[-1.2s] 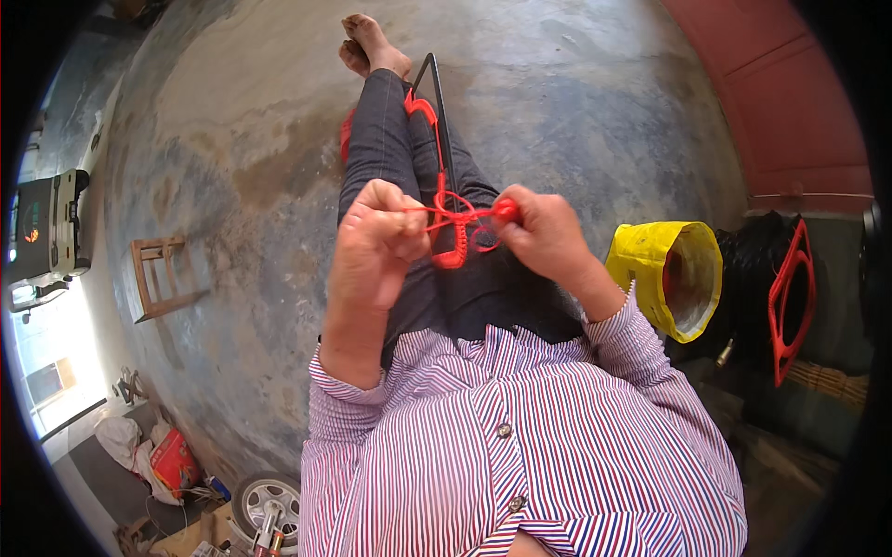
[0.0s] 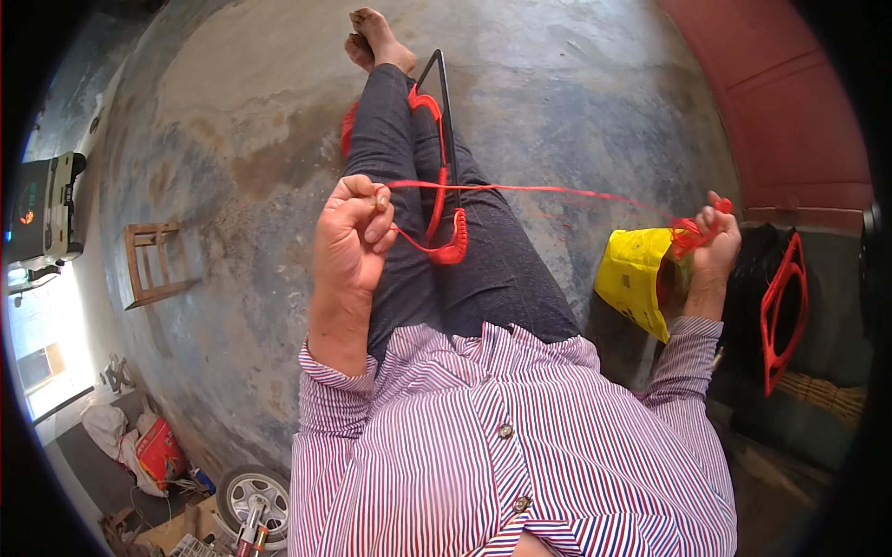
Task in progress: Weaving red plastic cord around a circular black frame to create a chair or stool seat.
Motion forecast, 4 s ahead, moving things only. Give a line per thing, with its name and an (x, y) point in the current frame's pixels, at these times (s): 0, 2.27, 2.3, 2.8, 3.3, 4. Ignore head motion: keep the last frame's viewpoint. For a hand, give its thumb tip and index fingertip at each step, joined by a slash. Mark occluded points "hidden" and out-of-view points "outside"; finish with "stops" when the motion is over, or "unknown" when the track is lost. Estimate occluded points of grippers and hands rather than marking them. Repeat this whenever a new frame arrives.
bundle of red plastic cord: (694, 231) (573, 185) (589, 187) (637, 271) (510, 261) (417, 210)
left hand: (371, 201)/(367, 185) (440, 192)/(448, 200) (439, 192)/(451, 202) (456, 199)/(463, 191) (505, 242)/(502, 212) (451, 207)/(450, 183)
right hand: (714, 211)/(709, 192) (547, 173)/(547, 179) (572, 163)/(577, 173) (619, 255)/(631, 273) (505, 207)/(479, 242) (471, 214)/(467, 192)

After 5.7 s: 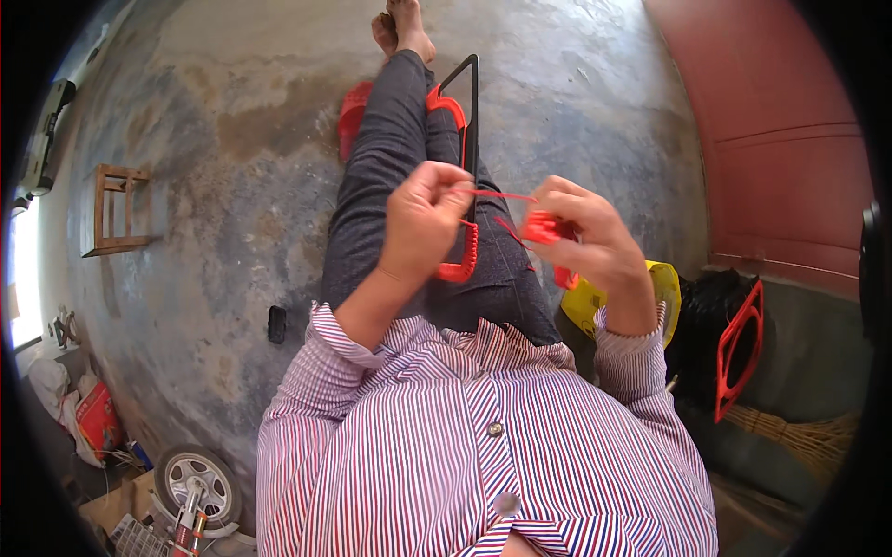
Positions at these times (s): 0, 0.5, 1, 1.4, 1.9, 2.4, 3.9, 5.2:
bundle of red plastic cord: (551, 237) (475, 216) (730, 245) (542, 208) (596, 241) (476, 213) (562, 220) (660, 211)
black metal frame with red seat ring: (464, 159) (464, 159) (468, 165) (471, 167) (469, 170) (474, 141) (464, 169) (470, 164)
left hand: (469, 185)/(467, 180) (463, 179)/(470, 202) (471, 196)/(470, 207) (458, 200)/(470, 213) (464, 209)/(477, 210) (470, 203)/(493, 183) (462, 220)/(468, 190) (466, 182)/(476, 195)
right hand: (550, 245)/(540, 232) (503, 230)/(510, 210) (771, 226)/(762, 230) (519, 214)/(510, 222) (591, 226)/(582, 233) (513, 229)/(491, 251) (545, 212)/(545, 200) (687, 184)/(661, 166)

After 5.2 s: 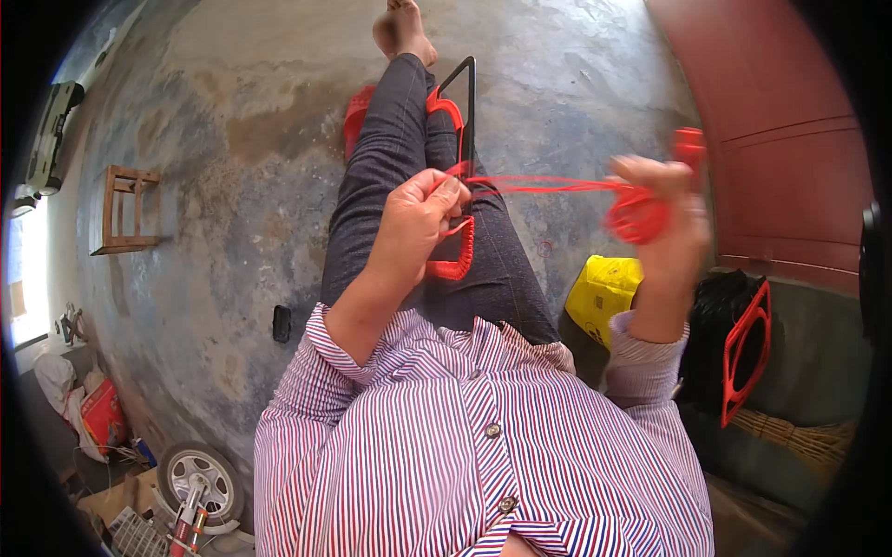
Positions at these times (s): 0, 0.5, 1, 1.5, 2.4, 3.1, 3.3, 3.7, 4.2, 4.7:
bundle of red plastic cord: (652, 202) (509, 206) (593, 230) (494, 219) (672, 217) (528, 208) (505, 250) (548, 231) (454, 205) (724, 229)
left hand: (456, 179)/(466, 192) (453, 197)/(458, 206) (464, 203)/(480, 209) (490, 216)/(508, 202) (462, 211)/(467, 185) (460, 217)/(468, 185) (461, 213)/(471, 185) (484, 193)/(484, 188) (437, 172)/(439, 179) (452, 180)/(453, 175)
right hand: (678, 172)/(651, 155) (523, 190)/(508, 198) (579, 234)/(580, 245) (504, 231)/(473, 254) (718, 198)/(713, 204) (510, 201)/(509, 193) (496, 253)/(492, 243) (547, 245)/(535, 224) (485, 214)/(484, 191) (770, 202)/(757, 208)

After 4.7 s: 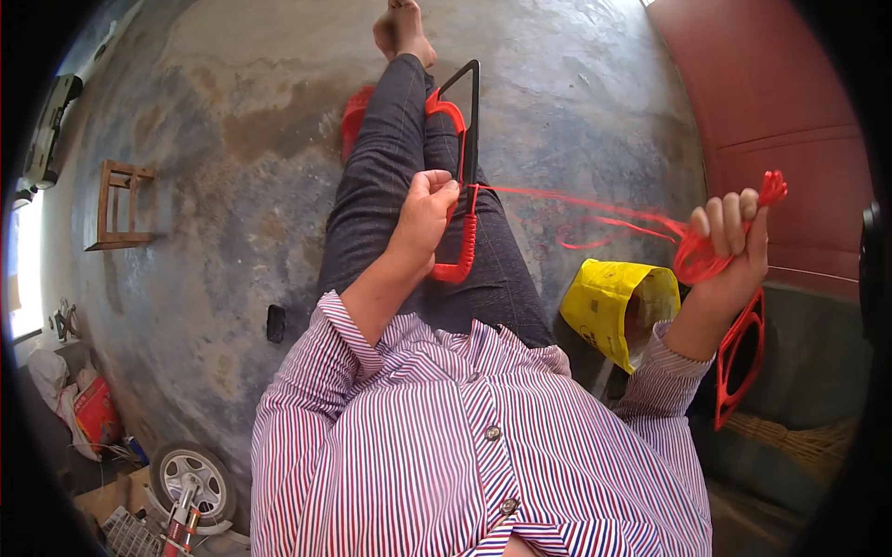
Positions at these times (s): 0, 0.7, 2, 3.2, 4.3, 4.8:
bundle of red plastic cord: (722, 234) (705, 271) (640, 221) (562, 222) (455, 213) (710, 213)
left hand: (450, 182)/(451, 177) (465, 198)/(464, 183) (456, 206)/(461, 183) (457, 210)/(467, 188) (444, 164)/(451, 179) (466, 187)/(463, 191)
right hand: (767, 208)/(755, 214) (733, 253)/(722, 250) (679, 210)/(674, 214) (555, 224)/(552, 198) (482, 220)/(490, 189) (742, 189)/(727, 185)

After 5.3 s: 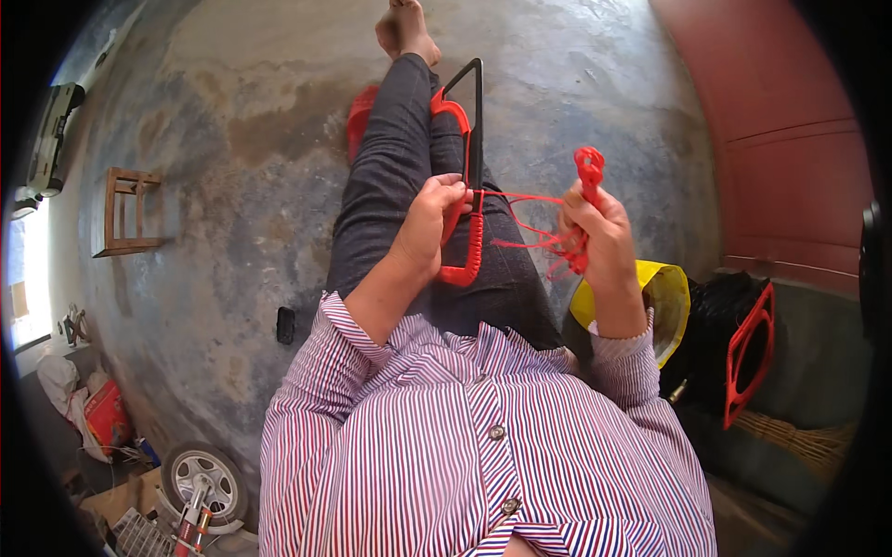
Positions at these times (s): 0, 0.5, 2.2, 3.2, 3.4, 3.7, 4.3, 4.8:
bundle of red plastic cord: (585, 206) (599, 237) (594, 205) (536, 258) (581, 225) (513, 215) (518, 187) (592, 196)
left hand: (464, 190)/(463, 176) (476, 203)/(471, 184) (456, 200)/(455, 176) (465, 210)/(476, 190) (459, 207)/(453, 178) (443, 172)/(448, 172) (477, 159)/(481, 175) (462, 187)/(453, 176)
right hand: (569, 199)/(560, 205) (597, 215)/(589, 224) (646, 203)/(642, 196) (529, 266)/(520, 254) (591, 237)/(568, 214) (521, 217)/(512, 208) (540, 186)/(535, 165) (589, 168)/(572, 158)

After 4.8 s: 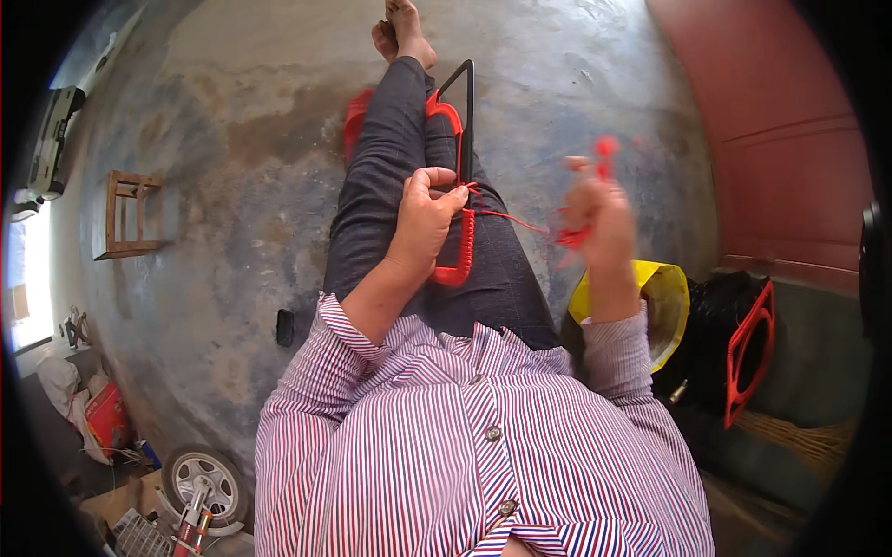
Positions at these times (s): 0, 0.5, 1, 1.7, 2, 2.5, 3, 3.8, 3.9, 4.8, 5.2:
bundle of red plastic cord: (591, 198) (567, 227) (526, 229) (405, 159) (393, 148) (464, 200) (655, 207) (553, 206) (515, 213) (484, 228) (462, 206)
left hand: (461, 188)/(453, 177) (458, 197)/(463, 179) (516, 232)/(523, 205) (365, 114)/(396, 94) (376, 129)/(384, 103) (451, 201)/(450, 179) (465, 212)/(475, 184) (457, 193)/(451, 158) (466, 201)/(466, 182) (444, 185)/(447, 196) (445, 173)/(454, 185)
right hand: (587, 169)/(572, 159) (551, 233)/(556, 245) (529, 226)/(508, 249) (501, 162)/(470, 155) (521, 171)/(491, 151) (496, 212)/(496, 199) (660, 189)/(658, 174) (558, 226)/(534, 213) (527, 219)/(499, 211) (496, 228)/(493, 217) (486, 214)/(485, 186)

